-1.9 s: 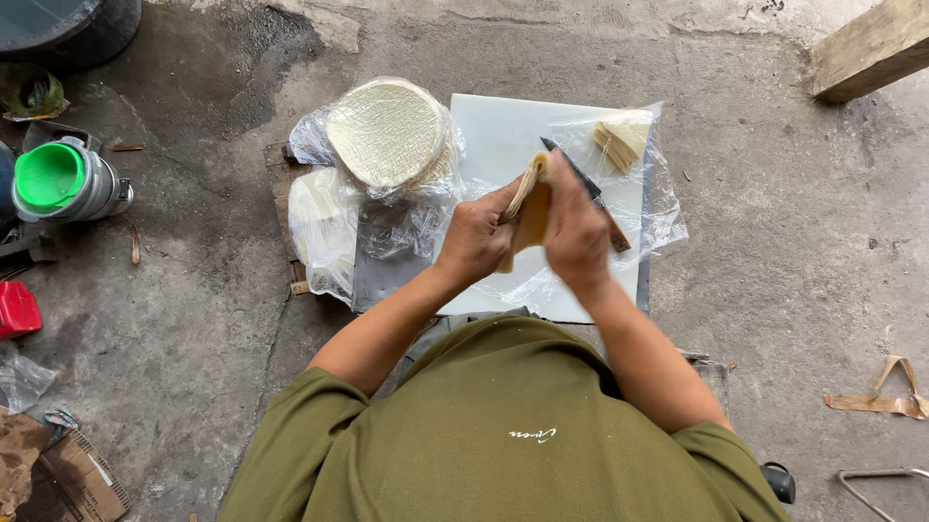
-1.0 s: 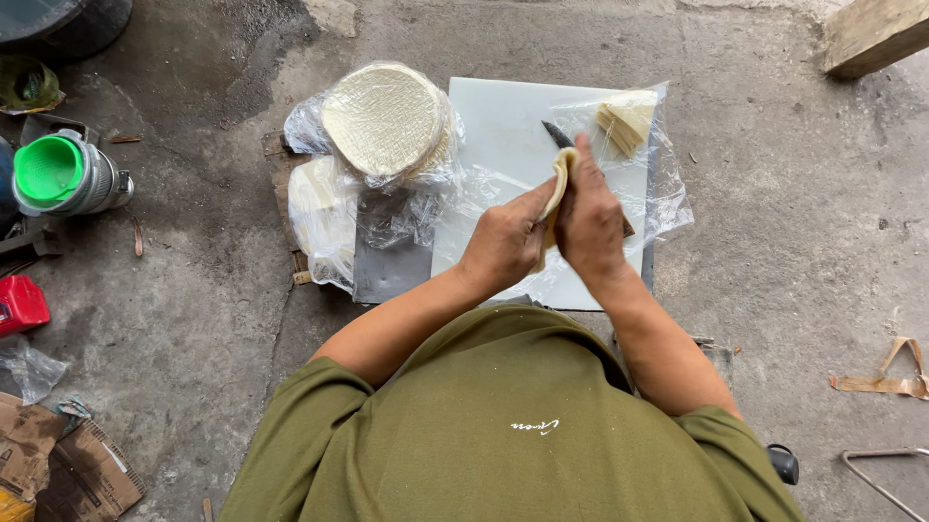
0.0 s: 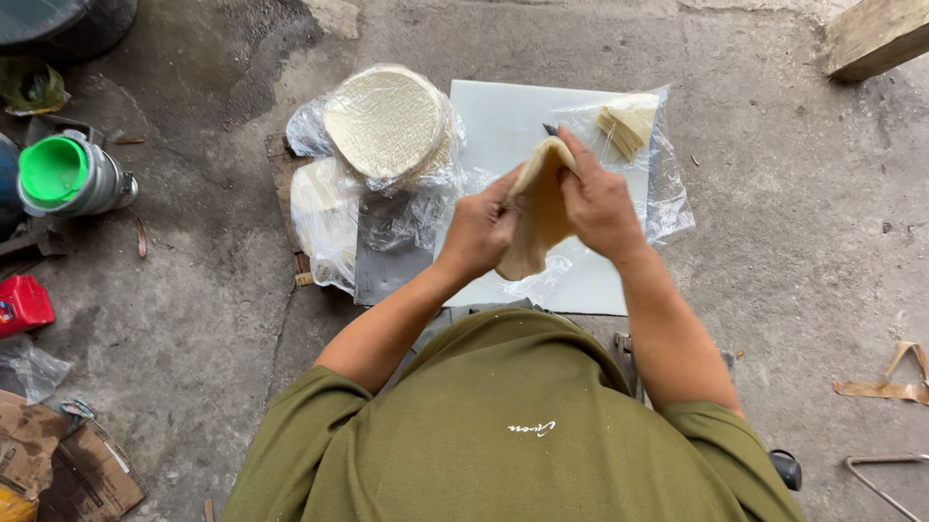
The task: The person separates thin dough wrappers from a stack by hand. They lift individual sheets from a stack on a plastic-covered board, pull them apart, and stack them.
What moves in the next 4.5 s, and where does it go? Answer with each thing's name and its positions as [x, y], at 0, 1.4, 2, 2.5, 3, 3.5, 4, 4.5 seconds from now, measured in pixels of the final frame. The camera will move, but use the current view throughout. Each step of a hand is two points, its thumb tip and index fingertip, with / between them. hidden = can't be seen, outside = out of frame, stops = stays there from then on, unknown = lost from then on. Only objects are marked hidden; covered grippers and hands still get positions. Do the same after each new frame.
small stack of round dough wrappers: [539, 207] [539, 221] [523, 212] [536, 216] [519, 206] [526, 208] [518, 205] [525, 216]
left hand: [516, 205]/[526, 162] [529, 219]/[538, 169] [517, 189]/[515, 144] [529, 209]/[538, 161] [522, 202]/[523, 159] [511, 190]/[513, 155] [519, 196]/[512, 149] [510, 207]/[521, 153]
right hand: [571, 182]/[566, 139] [556, 177]/[562, 140] [541, 204]/[540, 167] [546, 190]/[560, 147] [538, 203]/[543, 164] [554, 185]/[546, 156] [522, 199]/[543, 152] [530, 192]/[547, 144]

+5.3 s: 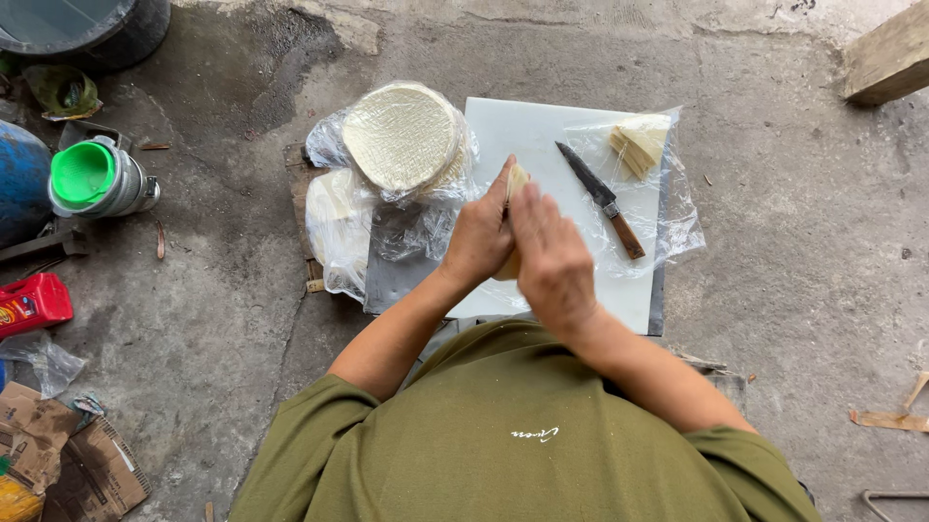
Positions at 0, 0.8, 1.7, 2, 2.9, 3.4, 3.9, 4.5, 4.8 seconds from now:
small stack of round dough wrappers: [512, 220] [526, 229] [530, 227] [535, 221] [520, 230] [522, 239] [524, 243] [508, 263] [510, 263]
left hand: [521, 206]/[511, 156] [501, 202]/[510, 163] [525, 209]/[533, 164] [512, 209]/[522, 173] [504, 215]/[518, 177] [481, 204]/[495, 198] [473, 263]/[486, 241] [473, 293]/[472, 279] [477, 292]/[474, 283]
right hand: [536, 225]/[524, 184] [555, 196]/[544, 174] [549, 213]/[558, 171] [557, 184]/[545, 155] [539, 217]/[541, 184] [572, 216]/[554, 219] [562, 229]/[551, 230] [532, 253]/[545, 243] [518, 266]/[529, 250]

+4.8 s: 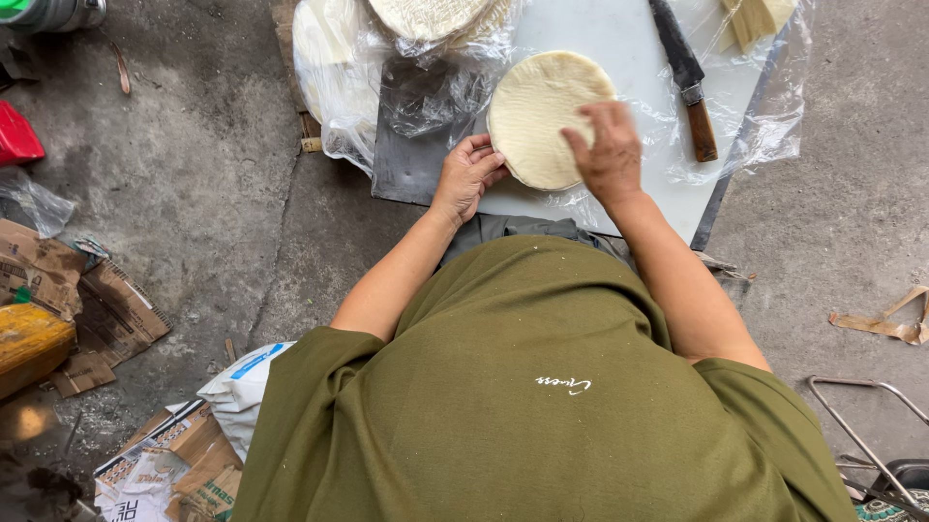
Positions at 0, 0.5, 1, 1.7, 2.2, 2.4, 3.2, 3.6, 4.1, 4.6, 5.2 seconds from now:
small stack of round dough wrappers: [550, 120] [561, 118] [566, 119] [570, 120] [552, 151] [547, 152] [532, 159] [527, 157] [512, 146] [514, 138] [536, 116]
thin round dough wrapper: hidden hidden hidden [560, 124] [558, 147] [561, 144] [678, 129] [591, 25] [612, 74] [639, 174] [614, 167]
clear plastic sheet: [581, 181] [581, 181] [581, 181] [581, 181] [581, 181] [581, 181] [581, 181] [581, 181] [581, 181] [558, 116] [581, 58]
left hand: [500, 153]/[496, 137] [515, 159]/[513, 142] [521, 163]/[515, 145] [526, 153]/[522, 141] [508, 152]/[500, 138] [509, 138]/[500, 133] [496, 140]/[487, 129] [489, 139]/[482, 128] [471, 129]/[459, 117] [474, 134]/[468, 127] [498, 138]/[497, 123]
right hand: [561, 128]/[581, 108] [516, 160]/[527, 150] [527, 155]/[531, 152] [527, 146]/[540, 137] [536, 140]/[543, 140] [545, 125]/[547, 129] [681, 77]/[680, 86] [654, 16]/[643, 21] [681, 79]/[671, 77] [683, 202]/[680, 201] [642, 206]/[639, 208]

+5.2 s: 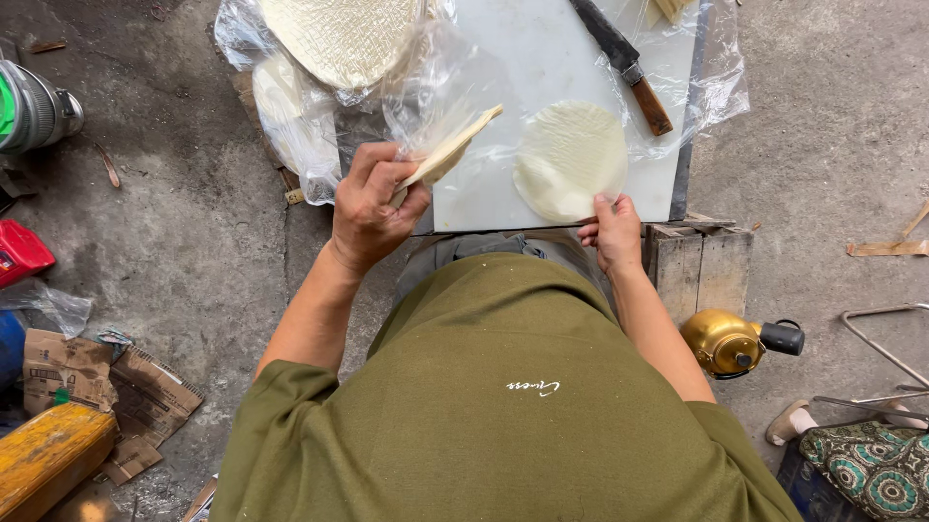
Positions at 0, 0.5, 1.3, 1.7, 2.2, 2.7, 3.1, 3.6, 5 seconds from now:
small stack of round dough wrappers: [447, 152] [518, 51] [501, 51] [497, 62] [486, 74] [417, 195] [373, 195] [364, 28] [380, 158]
thin round dough wrapper: [570, 161] [565, 167] [552, 171] stops
large plastic-wrapped stack of wrappers: [343, 25] [343, 25] [343, 25] [343, 25] [343, 25] [341, 22] [327, 11] outside [327, 47]
clear plastic sheet: [443, 109] [571, 38] [547, 37] [526, 46] [433, 65] [342, 133] [295, 131] outside [358, 100]
left hand: [419, 180]/[410, 169] [468, 35]/[456, 44] [457, 71]/[451, 78] [462, 81]/[453, 84] [476, 89]/[468, 88] [393, 207]/[382, 194] [353, 206]/[347, 204] [304, 36]/[301, 12] [350, 182]/[354, 179]
right hand: [601, 195]/[600, 197] [575, 217]/[581, 236] [615, 156]/[649, 134] [595, 169]/[615, 158] [482, 151]/[483, 82] [385, 29]/[429, 2] [366, 10]/outside outside [434, 150]/[441, 132]

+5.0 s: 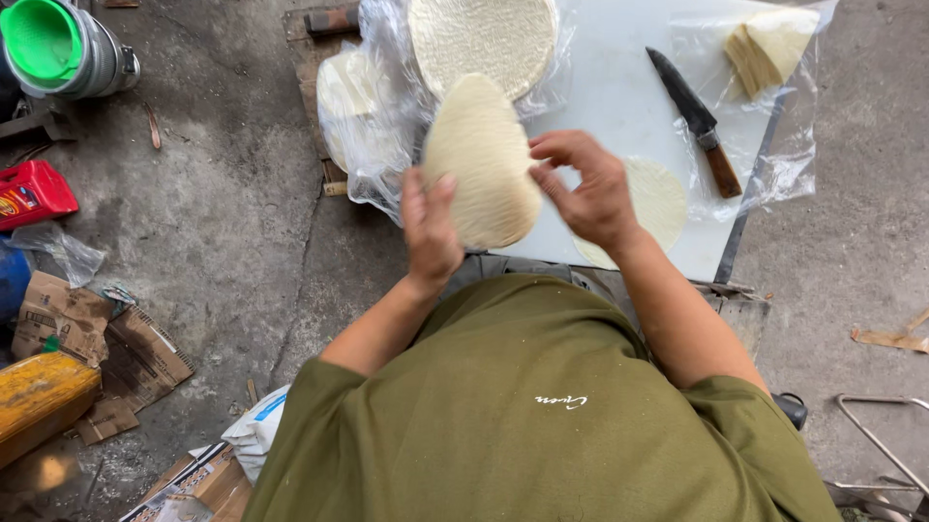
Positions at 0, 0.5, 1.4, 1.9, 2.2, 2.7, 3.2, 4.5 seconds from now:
small stack of round dough wrappers: [480, 162] [539, 176] [552, 175] [552, 178] [550, 178] [546, 180] [524, 185] [485, 181]
left hand: [446, 180]/[447, 178] [513, 170]/[520, 170] [551, 193]/[553, 187] [555, 199]/[557, 191] [555, 199]/[556, 193] [540, 189]/[525, 190] [504, 179]/[489, 163] [556, 184]/[563, 153]
right hand: [536, 164]/[544, 148] [549, 194]/[550, 171] [559, 204]/[563, 188] [564, 196]/[563, 190] [566, 194]/[562, 191] [562, 189]/[558, 181] [574, 150]/[575, 156] [635, 153]/[640, 142]

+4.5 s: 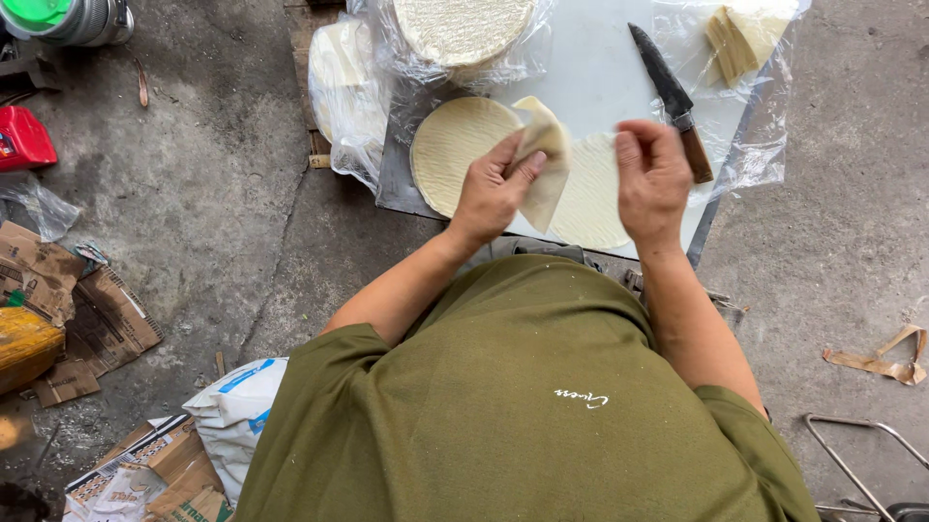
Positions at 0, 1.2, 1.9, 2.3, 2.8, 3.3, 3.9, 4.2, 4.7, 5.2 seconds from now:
thin round dough wrapper: [544, 160] [580, 157] [533, 169] [567, 162] [563, 154] [564, 186] [608, 173] [700, 183] [593, 176] [599, 180]
thin round dough wrapper: [540, 160] [571, 154] [528, 168] [547, 157] [544, 152] [544, 185] [483, 157] [397, 154] [401, 150] [408, 145]
left hand: [543, 158]/[552, 128] [582, 187]/[584, 184] [532, 184]/[531, 182] [517, 162]/[521, 161] [535, 140]/[546, 140] [558, 148]/[558, 150] [422, 126]/[429, 131] [344, 117]/[350, 122] [357, 120]/[368, 128] [378, 115]/[389, 123]
right hand: [622, 136]/[629, 126] [608, 153]/[586, 129] [538, 181]/[542, 176] [583, 159]/[577, 165] [598, 153]/[581, 153] [574, 153]/[563, 152] [677, 160]/[666, 162] [756, 148]/[744, 160] [596, 221]/[588, 217] [593, 235]/[595, 227]

